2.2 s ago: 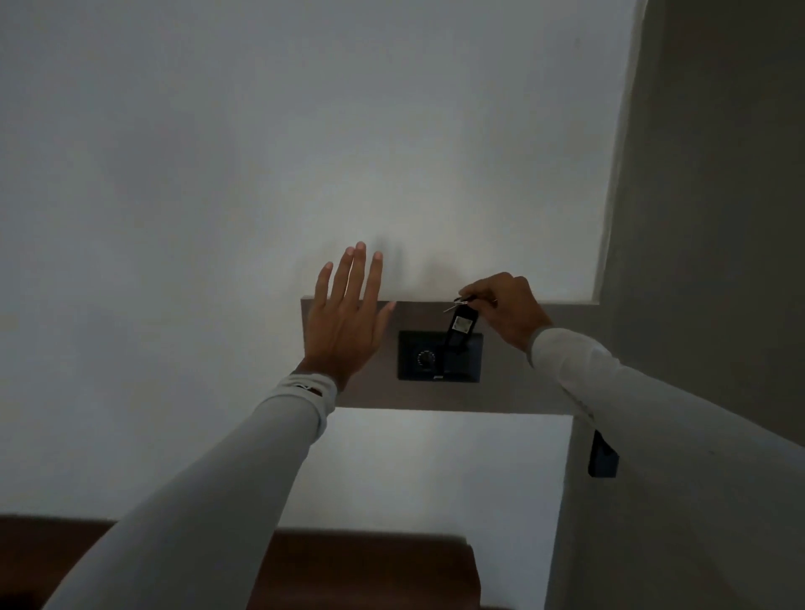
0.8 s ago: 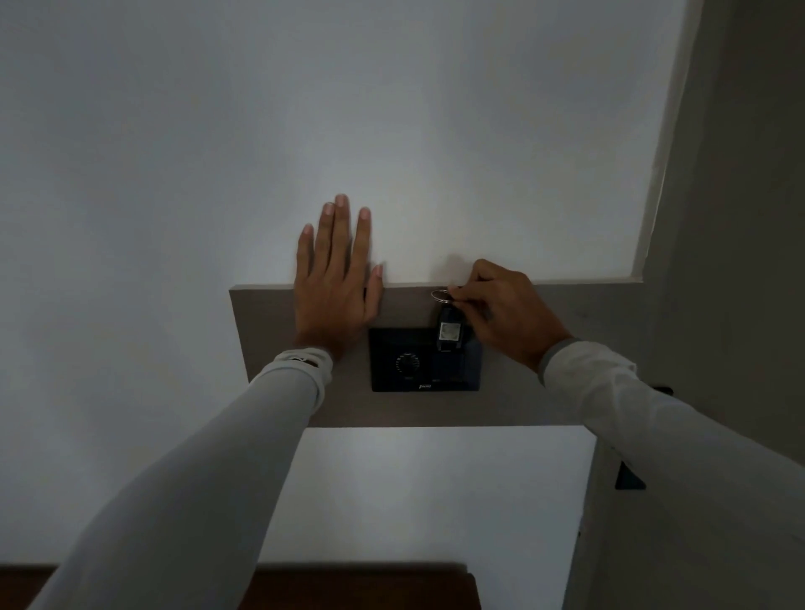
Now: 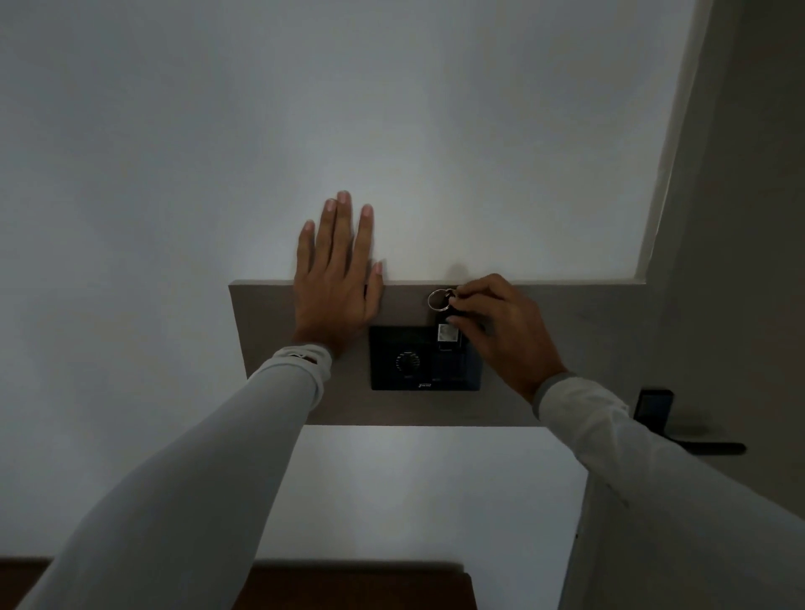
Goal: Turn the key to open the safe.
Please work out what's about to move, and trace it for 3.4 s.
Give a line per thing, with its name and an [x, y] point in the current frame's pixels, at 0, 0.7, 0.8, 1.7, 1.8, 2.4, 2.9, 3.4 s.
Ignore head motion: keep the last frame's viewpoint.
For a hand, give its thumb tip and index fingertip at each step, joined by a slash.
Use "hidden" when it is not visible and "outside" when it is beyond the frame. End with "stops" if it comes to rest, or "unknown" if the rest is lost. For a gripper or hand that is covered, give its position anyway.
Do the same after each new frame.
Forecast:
right hand: [453, 316]/[454, 304] [439, 317]/[449, 319] [439, 317]/[459, 326] [435, 314]/[444, 303] [435, 308]/[440, 302] [443, 309]/[438, 299] [451, 313]/[446, 318] [475, 350]/[445, 304]

